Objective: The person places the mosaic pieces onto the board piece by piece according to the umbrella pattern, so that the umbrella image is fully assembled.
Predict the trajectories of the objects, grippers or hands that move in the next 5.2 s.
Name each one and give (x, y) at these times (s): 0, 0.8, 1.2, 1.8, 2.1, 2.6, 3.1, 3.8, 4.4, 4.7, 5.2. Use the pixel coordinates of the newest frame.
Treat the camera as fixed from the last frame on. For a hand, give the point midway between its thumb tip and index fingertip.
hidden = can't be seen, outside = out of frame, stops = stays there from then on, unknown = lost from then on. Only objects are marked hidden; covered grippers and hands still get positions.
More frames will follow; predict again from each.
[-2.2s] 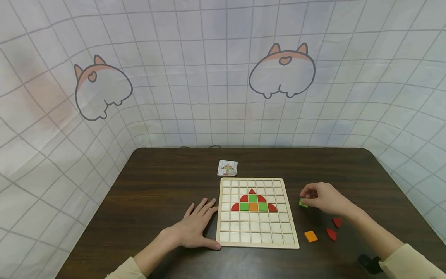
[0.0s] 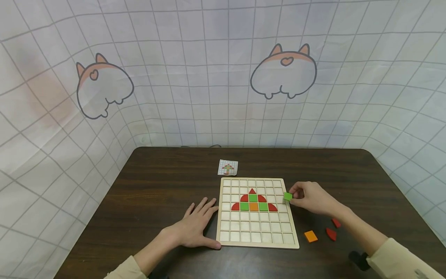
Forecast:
green square tile: (288, 197) (274, 203) (265, 209) (256, 215) stops
right hand: (286, 197) (273, 201) (267, 206) (256, 213) (255, 215) (258, 213) (272, 209) (293, 215) (301, 225) (304, 230) (307, 233)

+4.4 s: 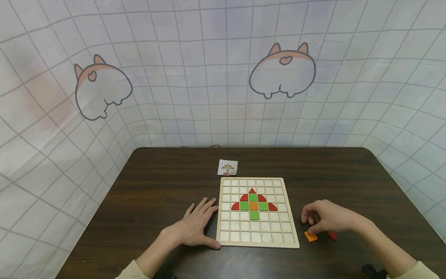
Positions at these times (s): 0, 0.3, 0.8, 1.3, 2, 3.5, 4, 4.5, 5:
orange square tile: (311, 236) (310, 235) (311, 235) (307, 229) (295, 220) (265, 221) (258, 226) stops
right hand: (301, 224) (304, 229) (307, 232) (303, 228) (291, 216) (263, 219) (257, 224) stops

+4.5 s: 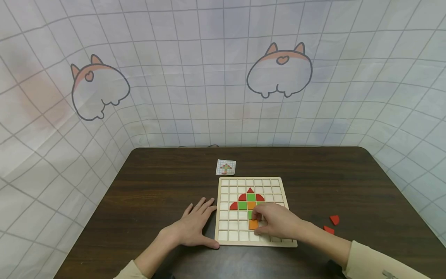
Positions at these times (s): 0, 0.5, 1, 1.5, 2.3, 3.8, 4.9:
red quarter-circle tile: (334, 220) (334, 220) (334, 220) (334, 220) (334, 220) (326, 219) (290, 208)
right hand: (252, 223) (255, 224) (273, 220) (299, 212) (327, 214) (318, 215) (285, 207)

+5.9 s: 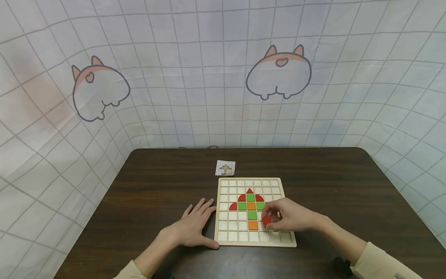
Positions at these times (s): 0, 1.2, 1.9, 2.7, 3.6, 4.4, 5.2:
red quarter-circle tile: (266, 222) (257, 234) (253, 236) stops
red quarter-circle tile: (328, 232) (328, 232) (328, 232) (328, 232) (328, 231) (314, 220) (311, 217)
right hand: (263, 220) (255, 232) (255, 232) (297, 221) (325, 227) (310, 218) (307, 216)

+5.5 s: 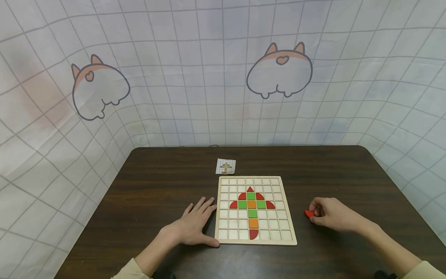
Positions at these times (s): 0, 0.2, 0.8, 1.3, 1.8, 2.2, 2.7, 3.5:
red quarter-circle tile: (309, 214) (308, 211) (292, 205) (275, 210) (258, 220) (250, 227) (245, 231) (245, 232)
right hand: (306, 213) (303, 210) (290, 204) (273, 209) (258, 219) (250, 226) (246, 231) (246, 230)

